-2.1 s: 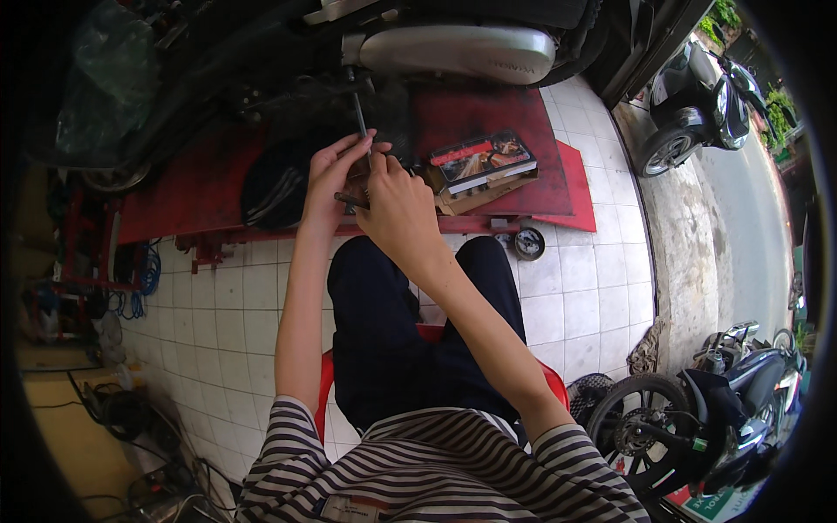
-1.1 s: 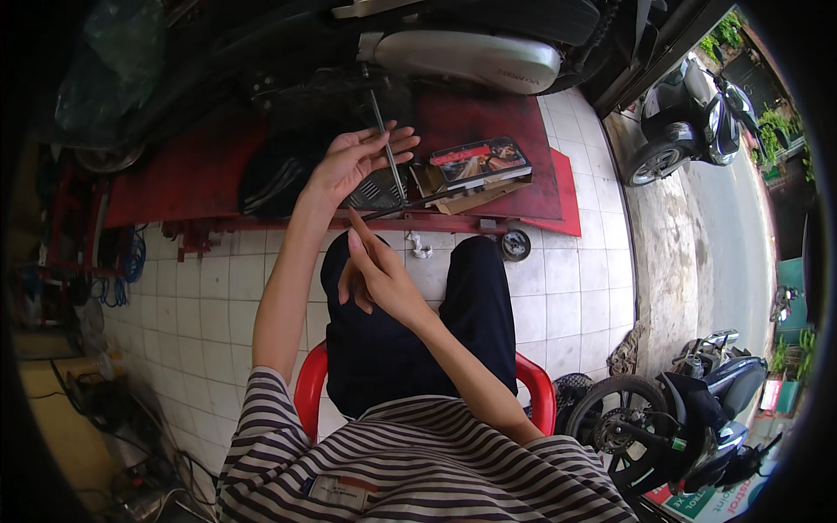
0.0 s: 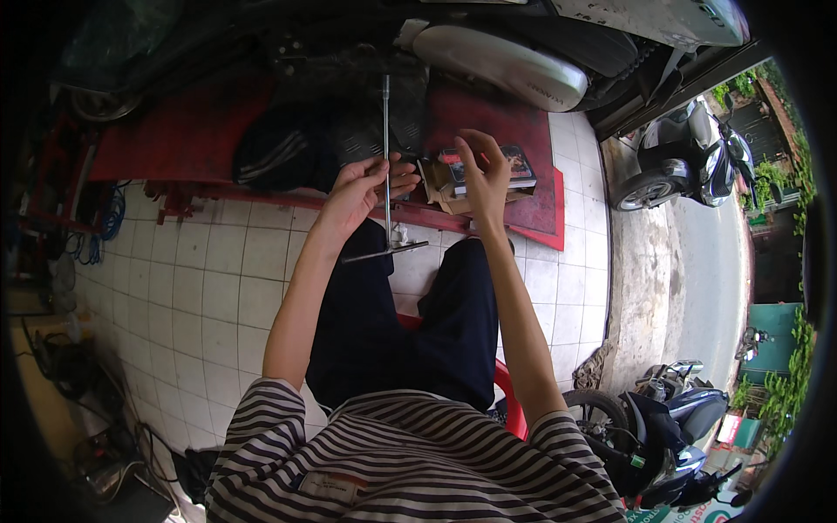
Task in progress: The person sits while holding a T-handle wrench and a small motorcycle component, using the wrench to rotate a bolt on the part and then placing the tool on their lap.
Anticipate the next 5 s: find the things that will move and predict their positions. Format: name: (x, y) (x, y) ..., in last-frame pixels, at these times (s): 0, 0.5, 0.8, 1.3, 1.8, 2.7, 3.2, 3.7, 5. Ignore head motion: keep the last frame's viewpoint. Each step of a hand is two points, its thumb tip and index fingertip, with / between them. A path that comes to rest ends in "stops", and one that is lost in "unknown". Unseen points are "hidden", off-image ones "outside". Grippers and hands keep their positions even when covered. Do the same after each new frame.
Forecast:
metal T-handle socket wrench: (387, 180) (367, 261) (369, 263) (370, 263) (386, 172) (394, 147) (397, 142) (386, 141) (372, 235)
left hand: (384, 163)/(399, 160) (366, 268)/(378, 266) (369, 267)/(380, 265) (368, 265)/(381, 264) (384, 154)/(399, 152) (392, 114)/(409, 112) (399, 119)/(410, 121) (392, 117)/(403, 117) (369, 228)/(380, 225)
right hand: (463, 142)/(460, 135) (406, 51)/(399, 52) (406, 51)/(400, 53) (410, 51)/(402, 53) (441, 215)/(432, 211) (443, 210)/(428, 210) (450, 196)/(442, 200) (348, 207)/(341, 180) (425, 89)/(415, 87)

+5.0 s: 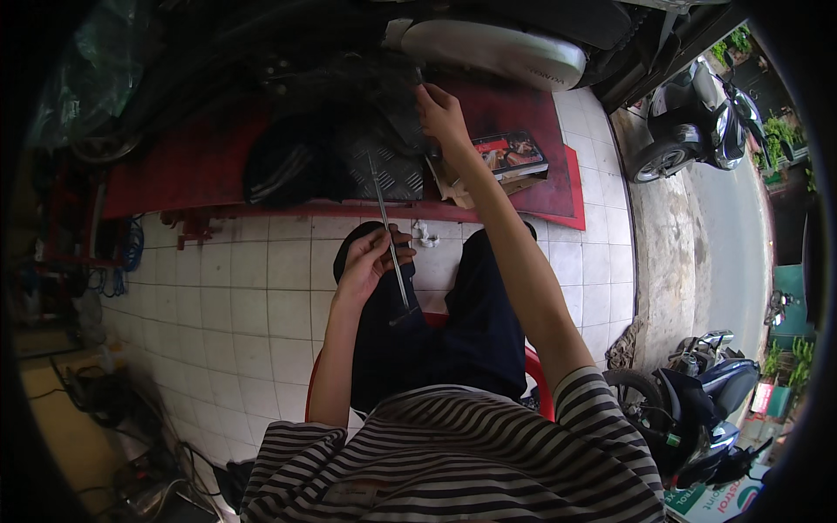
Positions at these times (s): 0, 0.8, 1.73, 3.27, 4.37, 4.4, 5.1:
metal T-handle socket wrench: (390, 239) (381, 274) (377, 268) (485, 162) (460, 161) (464, 163) (455, 152)
left hand: (386, 233)/(397, 228) (376, 268)/(388, 263) (375, 263)/(383, 257) (379, 248)/(387, 244) (388, 234)/(398, 231) (395, 220)/(405, 218) (449, 134)/(447, 130)
right hand: (422, 87)/(413, 87) (398, 72)/(389, 72) (466, 293)/(464, 263) (486, 187)/(478, 181) (457, 189)/(453, 187) (457, 192)/(454, 189) (453, 203)/(461, 192)

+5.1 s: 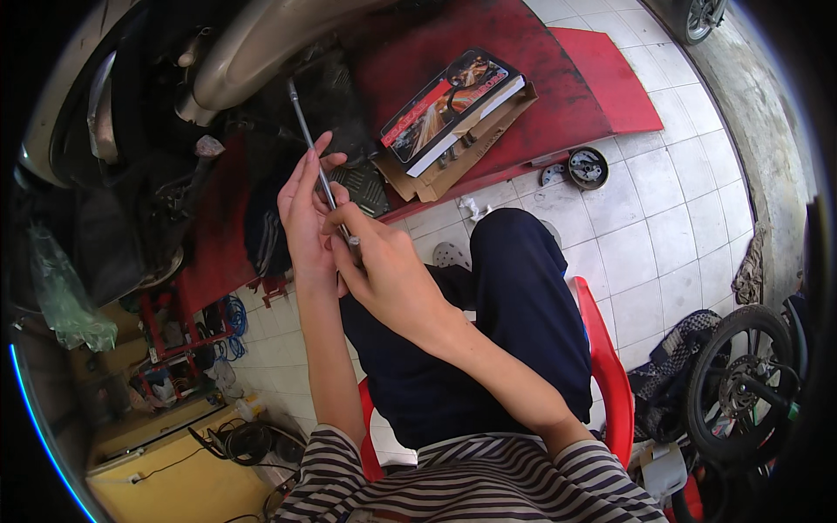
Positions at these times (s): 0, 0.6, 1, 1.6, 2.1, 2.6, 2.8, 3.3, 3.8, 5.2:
metal T-handle socket wrench: (322, 174) (309, 166) (308, 166) (372, 141) (460, 117) (470, 64) (481, 55) (497, 76) (505, 60) (504, 67)
left hand: (309, 155)/(325, 139) (290, 145)/(309, 128) (287, 148)/(308, 130) (360, 106)/(379, 99) (457, 103)/(464, 95) (465, 48)/(470, 46) (486, 56)/(498, 65) (489, 56)/(503, 63) (490, 42)/(508, 42) (509, 66)/(526, 63)
right hand: (340, 247)/(336, 230) (346, 254)/(325, 215) (352, 257)/(330, 213) (386, 218)/(371, 211) (462, 203)/(448, 205) (486, 136)/(483, 125) (497, 143)/(502, 110) (477, 217)/(486, 163) (609, 158)/(584, 108) (577, 182)/(550, 160)

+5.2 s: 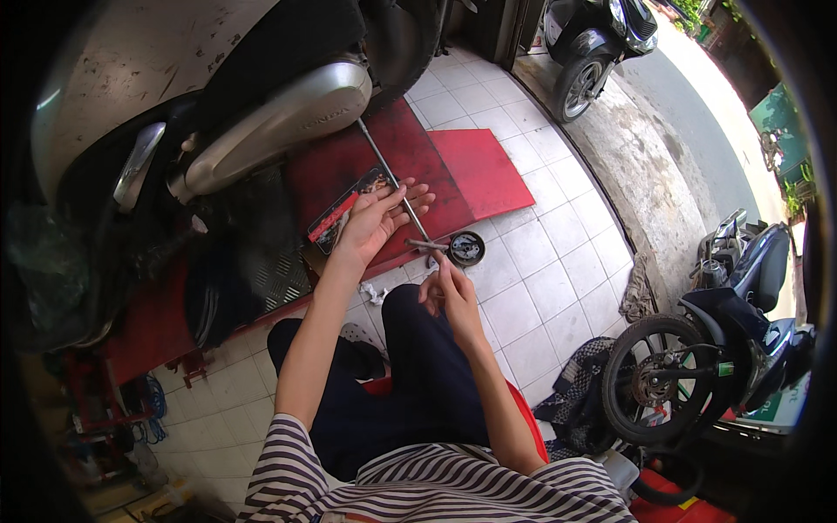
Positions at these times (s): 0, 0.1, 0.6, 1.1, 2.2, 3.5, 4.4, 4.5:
right hand: (443, 259)/(426, 247) (460, 248)/(443, 237) (409, 275)/(404, 254) (440, 249)/(442, 220) (462, 237)/(442, 225) (406, 275)/(420, 232) (403, 272)/(396, 248) (400, 276)/(394, 255)

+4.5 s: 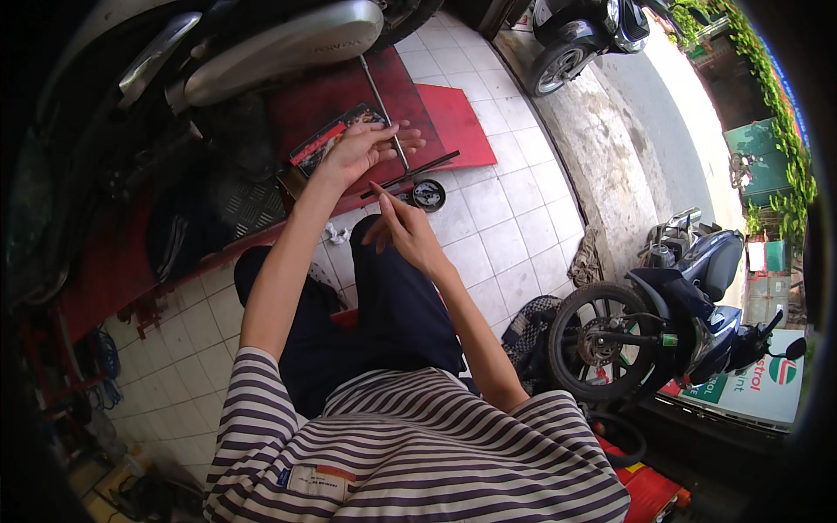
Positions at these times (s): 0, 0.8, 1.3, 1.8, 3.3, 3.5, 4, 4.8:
metal T-handle socket wrench: (390, 124) (358, 177) (279, 290) (285, 285) (376, 130) (378, 130) (386, 121) (381, 125)
left hand: (395, 127)/(406, 126) (362, 186)/(378, 184) (290, 297)/(298, 290) (292, 293)/(300, 286) (383, 131)/(389, 129) (384, 130)/(390, 128) (391, 126)/(399, 126) (382, 121)/(390, 117)
right hand: (389, 196)/(380, 179) (433, 204)/(424, 196) (373, 51)/(365, 60) (366, 52)/(361, 58) (421, 173)/(410, 172) (422, 173)/(412, 173) (398, 177)/(404, 151) (405, 189)/(399, 173)

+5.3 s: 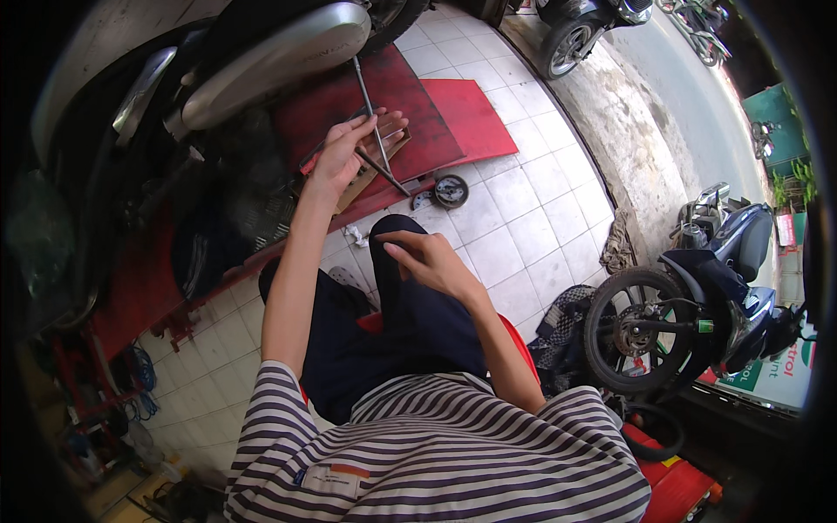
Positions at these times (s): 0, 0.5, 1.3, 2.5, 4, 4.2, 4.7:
metal T-handle socket wrench: (374, 123) (328, 245) (294, 304) (325, 298) (296, 145) (292, 140) (267, 146)
left hand: (373, 117)/(385, 113) (329, 249)/(341, 239) (296, 302)/(303, 296) (340, 309)/(345, 310) (289, 146)/(289, 143) (274, 131)/(275, 135) (244, 152)/(209, 132)
right hand: (392, 245)/(385, 237) (430, 176)/(428, 176) (366, 49)/(363, 54) (396, 381)/(371, 338) (304, 154)/(301, 144) (298, 142)/(300, 132) (268, 138)/(287, 138)

